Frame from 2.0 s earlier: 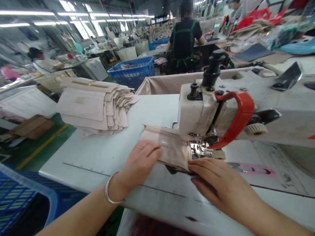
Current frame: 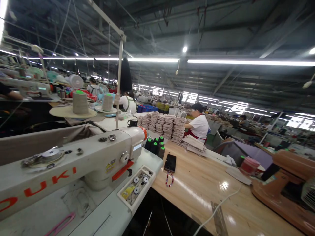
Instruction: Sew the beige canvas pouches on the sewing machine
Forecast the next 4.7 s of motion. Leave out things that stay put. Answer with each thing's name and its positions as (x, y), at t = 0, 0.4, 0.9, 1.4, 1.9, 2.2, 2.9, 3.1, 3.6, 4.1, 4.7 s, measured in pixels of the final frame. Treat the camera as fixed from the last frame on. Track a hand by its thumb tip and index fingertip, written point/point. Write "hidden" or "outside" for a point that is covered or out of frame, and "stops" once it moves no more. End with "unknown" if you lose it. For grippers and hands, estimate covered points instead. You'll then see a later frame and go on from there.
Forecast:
pink thread snips: (59, 226) (59, 226) (59, 226) (59, 226) (59, 226) (59, 226) (59, 226) (59, 226) (59, 226) outside hidden

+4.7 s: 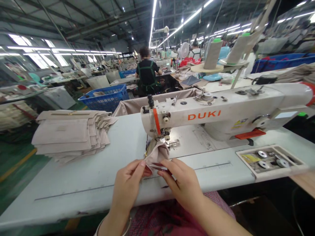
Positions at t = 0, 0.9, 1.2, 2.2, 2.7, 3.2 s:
beige canvas zipper pouch: (156, 155) (156, 155) (152, 155) (145, 153) (147, 154) (144, 149)
pink thread snips: (160, 168) (156, 170) (173, 159) (182, 150) (185, 147) (193, 148)
left hand: (146, 161)/(151, 166) (146, 167)/(151, 174) (138, 164)/(141, 172) unknown
right hand: (162, 172)/(159, 164) (158, 175)/(158, 177) (163, 163)/(166, 158) (162, 149)/(161, 154) (182, 149)/(181, 149) (174, 157)/(169, 155)

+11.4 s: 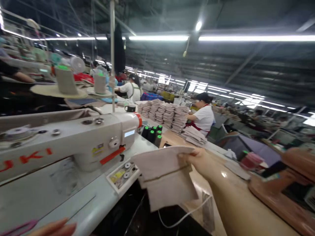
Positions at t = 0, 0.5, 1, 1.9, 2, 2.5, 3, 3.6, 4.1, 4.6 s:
beige canvas zipper pouch: (166, 176) (197, 128) (178, 139) hidden hidden hidden hidden hidden hidden hidden
right hand: (179, 154)/(178, 152) (204, 128)/(206, 126) (151, 170)/(146, 173) outside outside outside outside outside outside outside

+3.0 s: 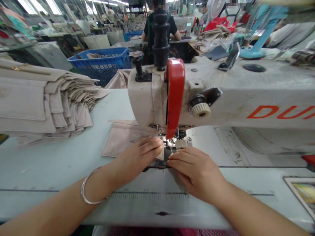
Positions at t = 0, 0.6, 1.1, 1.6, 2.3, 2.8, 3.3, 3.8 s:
beige canvas zipper pouch: (132, 138) (132, 138) (132, 136) (131, 132) (131, 127) (124, 142) (139, 188) (143, 165)
left hand: (154, 156)/(166, 150) (156, 164)/(163, 159) (155, 158)/(163, 158) unknown
right hand: (176, 166)/(166, 166) (175, 167)/(162, 163) (173, 168)/(162, 164) (171, 166)/(160, 155) (170, 162)/(162, 156) (171, 163)/(163, 156) (167, 171)/(155, 159) (171, 183)/(161, 175)

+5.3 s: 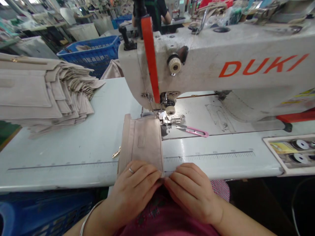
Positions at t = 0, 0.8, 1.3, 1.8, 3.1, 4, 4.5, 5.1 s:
beige canvas zipper pouch: (142, 146) (140, 140) (140, 129) (138, 118) (133, 106) (131, 138) (130, 138) (126, 124)
left hand: (157, 180)/(163, 176) (155, 173)/(164, 155) (148, 158)/(162, 156) unknown
right hand: (171, 187)/(165, 182) (165, 176)/(159, 175) (163, 161)/(156, 157) (162, 145)/(156, 143) (164, 131)/(159, 125) (169, 134)/(165, 136) (168, 137)/(158, 136) (168, 134)/(158, 128)

